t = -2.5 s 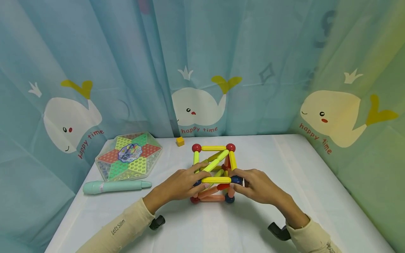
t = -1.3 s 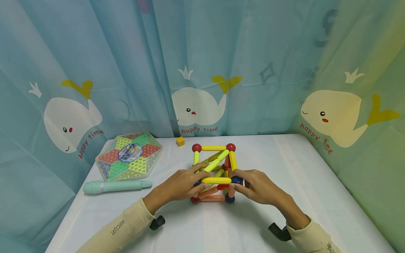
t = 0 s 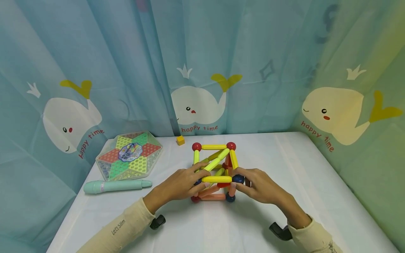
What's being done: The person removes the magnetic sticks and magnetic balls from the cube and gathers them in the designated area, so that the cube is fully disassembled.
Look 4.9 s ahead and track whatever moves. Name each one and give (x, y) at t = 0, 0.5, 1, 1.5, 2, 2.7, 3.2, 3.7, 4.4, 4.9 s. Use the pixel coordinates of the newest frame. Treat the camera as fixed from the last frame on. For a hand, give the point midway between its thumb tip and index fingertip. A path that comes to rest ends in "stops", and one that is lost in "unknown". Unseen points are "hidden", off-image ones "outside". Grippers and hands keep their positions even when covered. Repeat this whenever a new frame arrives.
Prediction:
dark blue magnetic ball: (238, 179) (239, 179) (239, 179) (240, 178) (240, 178) (242, 177) (244, 181) (256, 175) (264, 155) (259, 155)
short red magnetic stick: (224, 184) (225, 186) (227, 187) (228, 187) (230, 189) (233, 189) (238, 194) (244, 184) (258, 165) (266, 156)
right hand: (239, 182) (240, 182) (240, 182) (242, 181) (241, 180) (244, 180) (243, 179) (261, 176) (268, 157) (263, 157)

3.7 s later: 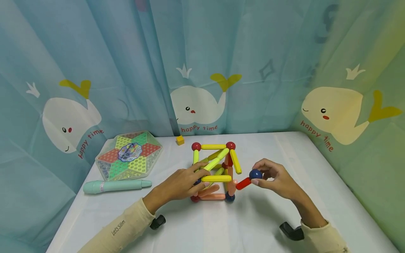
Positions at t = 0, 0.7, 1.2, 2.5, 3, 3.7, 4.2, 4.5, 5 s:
dark blue magnetic ball: (256, 175) (264, 155) (258, 155) (251, 157) stops
short red magnetic stick: (244, 183) (258, 165) (265, 156) hidden (269, 169) (264, 179) (259, 181) (256, 178) (251, 176)
right hand: (261, 176) (267, 157) (263, 156) (271, 154) (272, 172) (268, 183) (264, 183) (262, 180) (256, 176)

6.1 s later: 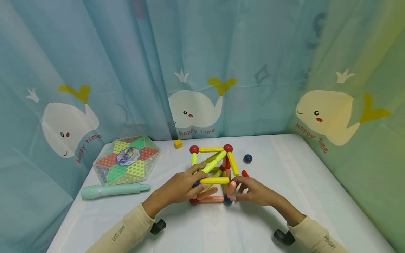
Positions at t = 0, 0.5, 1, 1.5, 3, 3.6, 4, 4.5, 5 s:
long pink magnetic stick: (231, 190) (234, 188) (240, 190) (246, 198) (238, 206) stops
right hand: (239, 193) (237, 197) (245, 199) (250, 197) (244, 206) (246, 193) (249, 162) (238, 152) (237, 152)

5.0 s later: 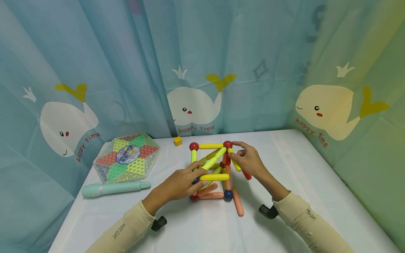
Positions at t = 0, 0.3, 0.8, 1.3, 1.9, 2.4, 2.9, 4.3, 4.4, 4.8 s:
long yellow magnetic stick: (235, 161) (236, 161) (244, 167) (250, 199) (245, 203) stops
right hand: (237, 149) (239, 148) (244, 157) (250, 191) (245, 198) (244, 203) (244, 201) (224, 180) stops

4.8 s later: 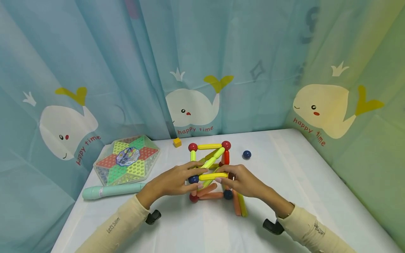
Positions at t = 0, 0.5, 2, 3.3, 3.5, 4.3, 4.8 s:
long yellow magnetic stick: (214, 176) (216, 173) (258, 206) (248, 204) stops
left hand: (213, 179) (212, 178) (206, 154) (206, 148) stops
right hand: (223, 179) (226, 176) (266, 206) (251, 191) (244, 187) (210, 193) (209, 191)

